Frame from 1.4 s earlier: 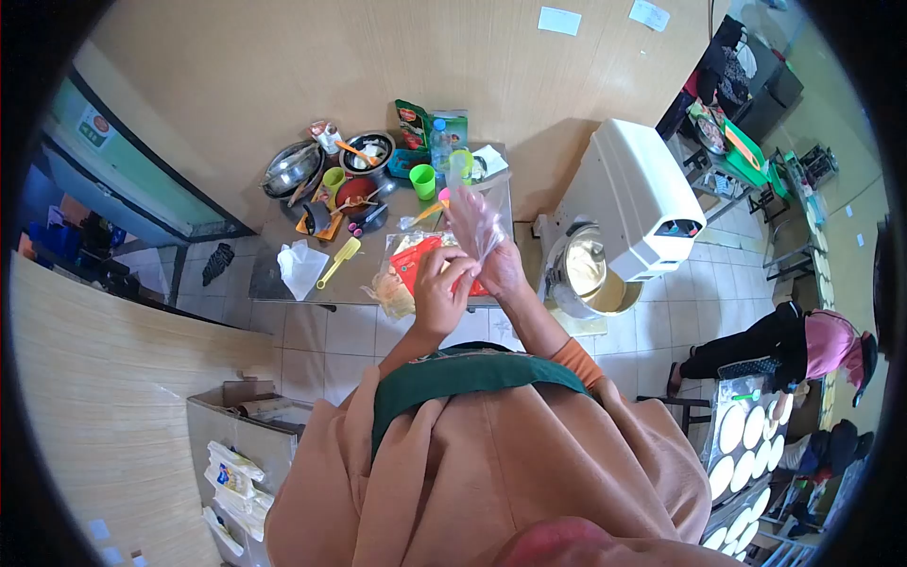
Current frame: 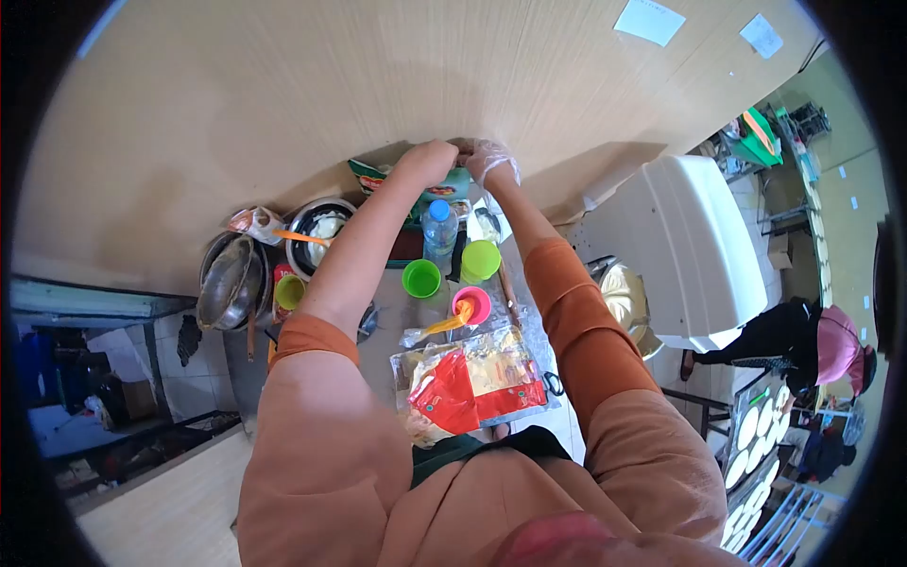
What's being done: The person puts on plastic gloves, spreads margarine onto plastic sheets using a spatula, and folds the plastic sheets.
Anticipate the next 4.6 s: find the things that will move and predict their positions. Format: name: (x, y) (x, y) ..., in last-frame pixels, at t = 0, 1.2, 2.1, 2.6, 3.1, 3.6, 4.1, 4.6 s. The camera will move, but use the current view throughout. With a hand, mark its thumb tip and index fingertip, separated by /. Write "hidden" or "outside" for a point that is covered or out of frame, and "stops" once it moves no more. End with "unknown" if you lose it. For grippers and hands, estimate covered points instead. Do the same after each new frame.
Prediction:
clear plastic glove: hidden hidden (485, 211) (548, 476) (562, 509) (552, 518) (589, 542) (578, 500)
left hand: (441, 168)/(445, 168) (456, 156)/(453, 154) (472, 171)/(433, 165) (545, 460)/(531, 444) (528, 534)/(523, 522) (519, 537)/(498, 533) (495, 564)/(487, 552) (543, 518)/(542, 505)
right hand: (457, 156)/(455, 148) (470, 164)/(476, 157) (505, 234)/(505, 207) (588, 467)/(600, 427) (594, 481)/(594, 461) (577, 519)/(575, 505) (609, 536)/(610, 524) (658, 447)/(648, 442)

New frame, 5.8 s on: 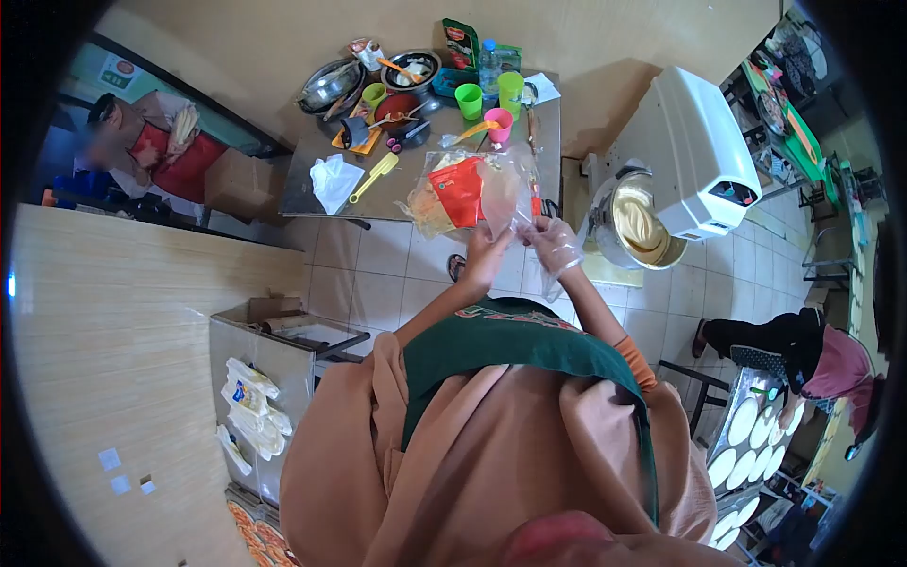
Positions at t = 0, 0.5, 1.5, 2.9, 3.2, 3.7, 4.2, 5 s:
clear plastic glove: (503, 196) (493, 210) (490, 204) (469, 214) hidden hidden hidden hidden
left hand: (508, 230)/(503, 223) (492, 220)/(475, 211) (490, 233)/(493, 215) (437, 202)/(471, 190) (451, 200)/(489, 185) (475, 197)/(480, 202) (411, 213)/(421, 217) (412, 184)/(418, 187)
right hand: (520, 226)/(524, 236) (508, 224)/(510, 234) (499, 226)/(502, 221) (470, 256)/(464, 248) (464, 257)/(463, 251) (459, 273)/(464, 272) (547, 213)/(560, 212) (561, 210)/(568, 200)

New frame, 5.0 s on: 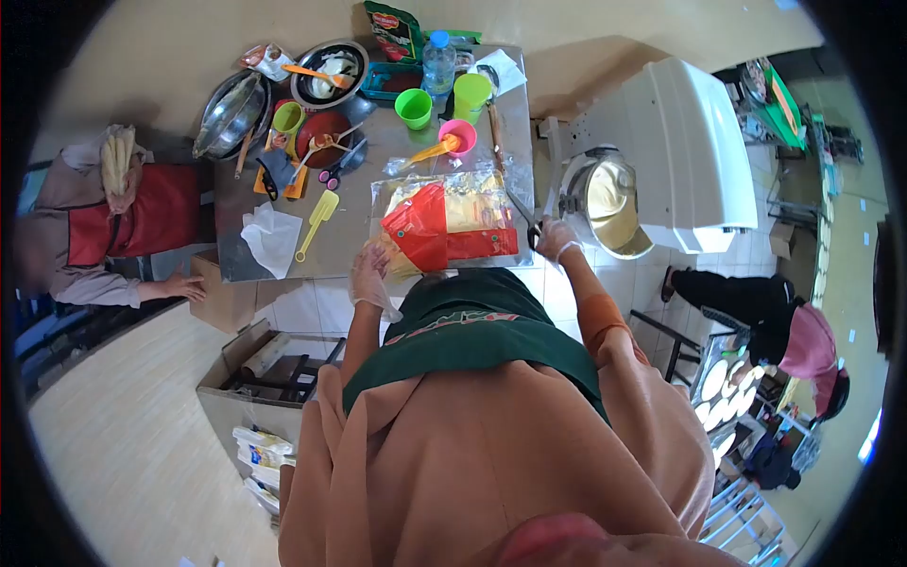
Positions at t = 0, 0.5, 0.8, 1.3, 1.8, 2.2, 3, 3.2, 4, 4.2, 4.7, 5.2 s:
black-handled scissors: (530, 227) (525, 144) (524, 180) (486, 148) stops
small red and clear margarine wrapper: (410, 230) (410, 230) (410, 230) (410, 230) (416, 234) (416, 233) (467, 229) (473, 232) (472, 242) (469, 233) (399, 238) (393, 256)
left hand: (367, 248)/(373, 244) (402, 284)/(404, 279) (411, 309)/(412, 303) (417, 282)/(413, 279) (368, 263)/(355, 265) (378, 266)/(357, 265) (470, 254)/(462, 236) (469, 247)/(463, 233) (458, 263)/(469, 254) (431, 260)/(442, 238) (391, 244)/(403, 210) (377, 262)/(364, 257)
right hand: (539, 238)/(546, 222) (529, 146)/(537, 136) (525, 177)/(530, 174) (488, 141)/(500, 142) (477, 212)/(474, 198) (479, 211)/(478, 200) (487, 219)/(488, 211) (494, 250)/(491, 228) (476, 211)/(481, 209) (466, 199)/(464, 205) (435, 214)/(431, 221) (462, 159)/(458, 167)

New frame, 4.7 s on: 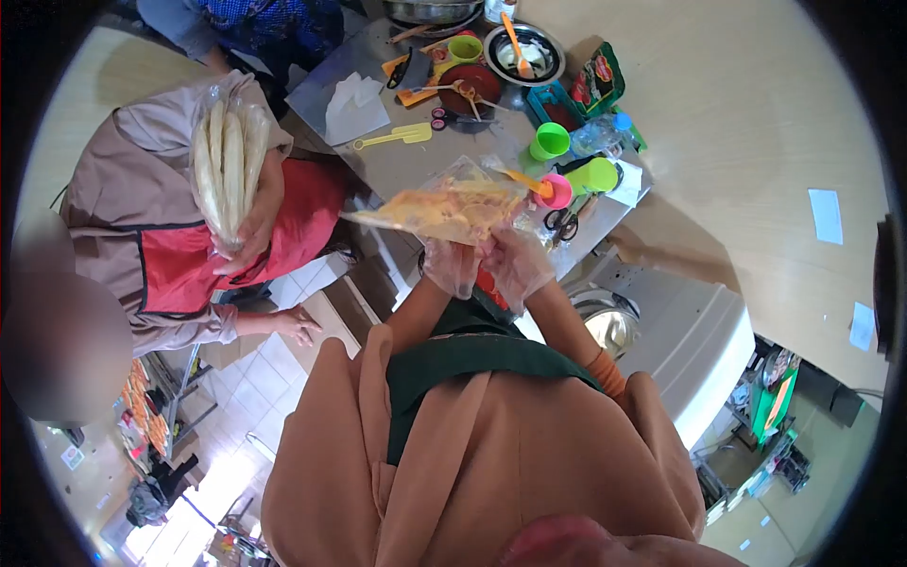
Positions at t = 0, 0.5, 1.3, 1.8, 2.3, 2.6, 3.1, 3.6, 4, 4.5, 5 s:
yellow spatula: (398, 135) (398, 135) (385, 137) (480, 107) (544, 217) (542, 221) (556, 159) (621, 186) (568, 214) (553, 221) (555, 185)
small red and clear margarine wrapper: (439, 211) (419, 215) (411, 241) (383, 196) (402, 140) (398, 122) stops
large red and clear margarine wrapper: (479, 252) (479, 252) (479, 252) (479, 252) (479, 252) (479, 252) (479, 252) (475, 230) (474, 244) (476, 233) (461, 222)
left hand: (441, 211)/(472, 199) (419, 212)/(412, 198) (395, 234)/(402, 224) (370, 190)/(375, 183) (397, 91)/(381, 74) (499, 199)/(500, 204) (523, 149)/(528, 164) (449, 155)/(444, 164) (440, 157)/(432, 157) (434, 163)/(429, 163) (413, 161)/(411, 158)
right hand: (497, 227)/(488, 228) (544, 211)/(535, 212) (405, 134)/(402, 131) (477, 141)/(481, 134) (550, 241)/(553, 236) (549, 237)/(554, 238) (552, 154)/(550, 155) (622, 186)/(612, 193) (585, 207)/(557, 227) (550, 227)/(552, 233) (526, 190)/(545, 202)

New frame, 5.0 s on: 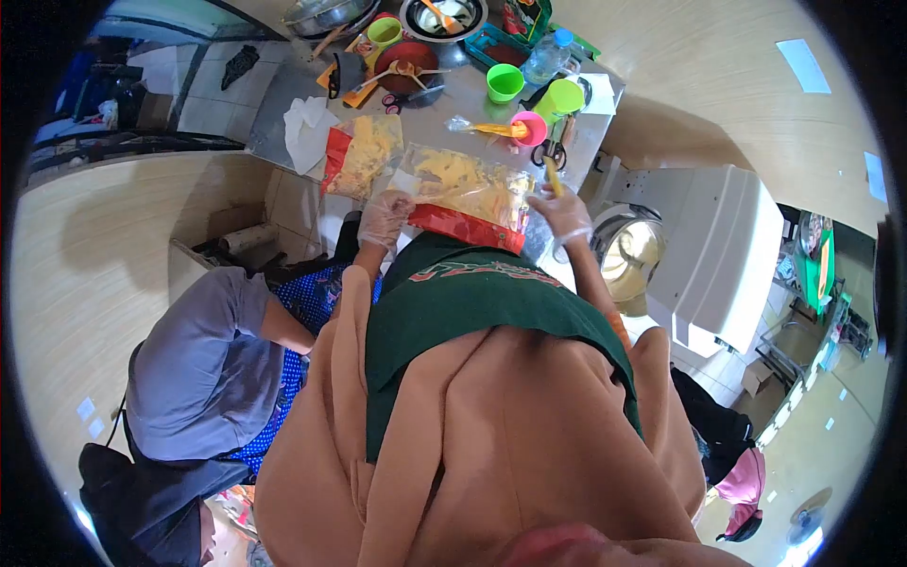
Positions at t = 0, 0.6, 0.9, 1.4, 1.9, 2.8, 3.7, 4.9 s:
yellow spatula: (553, 179) (444, 201) (437, 216) (489, 239) (572, 312) (406, 218) (533, 216) (436, 231)
large red and clear margarine wrapper: (468, 198) (469, 188) (470, 178) (473, 179) (527, 212) (467, 173) (474, 168) (468, 165)
left hand: (411, 206)/(406, 201) (403, 169)/(396, 168) (421, 164)/(411, 163) (429, 148)/(439, 156) (465, 148)/(489, 159) (417, 129)/(410, 122) (422, 128)/(418, 121) (386, 202)/(395, 199)
right hand: (529, 199)/(546, 190) (454, 198)/(446, 187) (455, 214)/(449, 203) (505, 244)/(501, 226) (578, 309)/(592, 296) (408, 232)/(414, 230) (521, 228)/(528, 230) (426, 239)/(433, 240)

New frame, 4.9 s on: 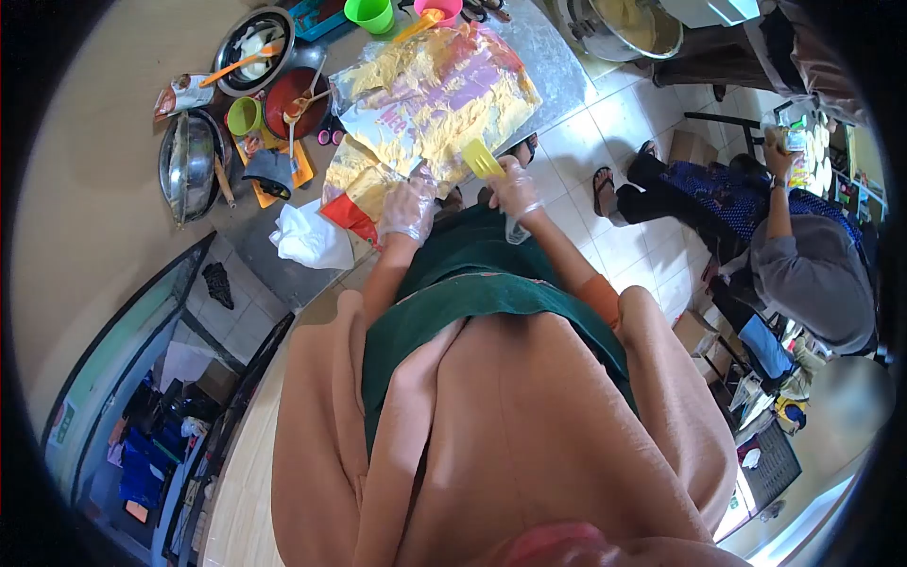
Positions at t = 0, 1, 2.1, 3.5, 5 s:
yellow spatula: (485, 163) (445, 169) (503, 90) (481, 78) (444, 122)
large red and clear margarine wrapper: (432, 102) (428, 100) (421, 94) (415, 95) (409, 81)
right hand: (487, 177)/(494, 173) (466, 182)/(467, 177) (524, 112)/(525, 104) (495, 99)/(497, 93) (472, 135)/(471, 126)

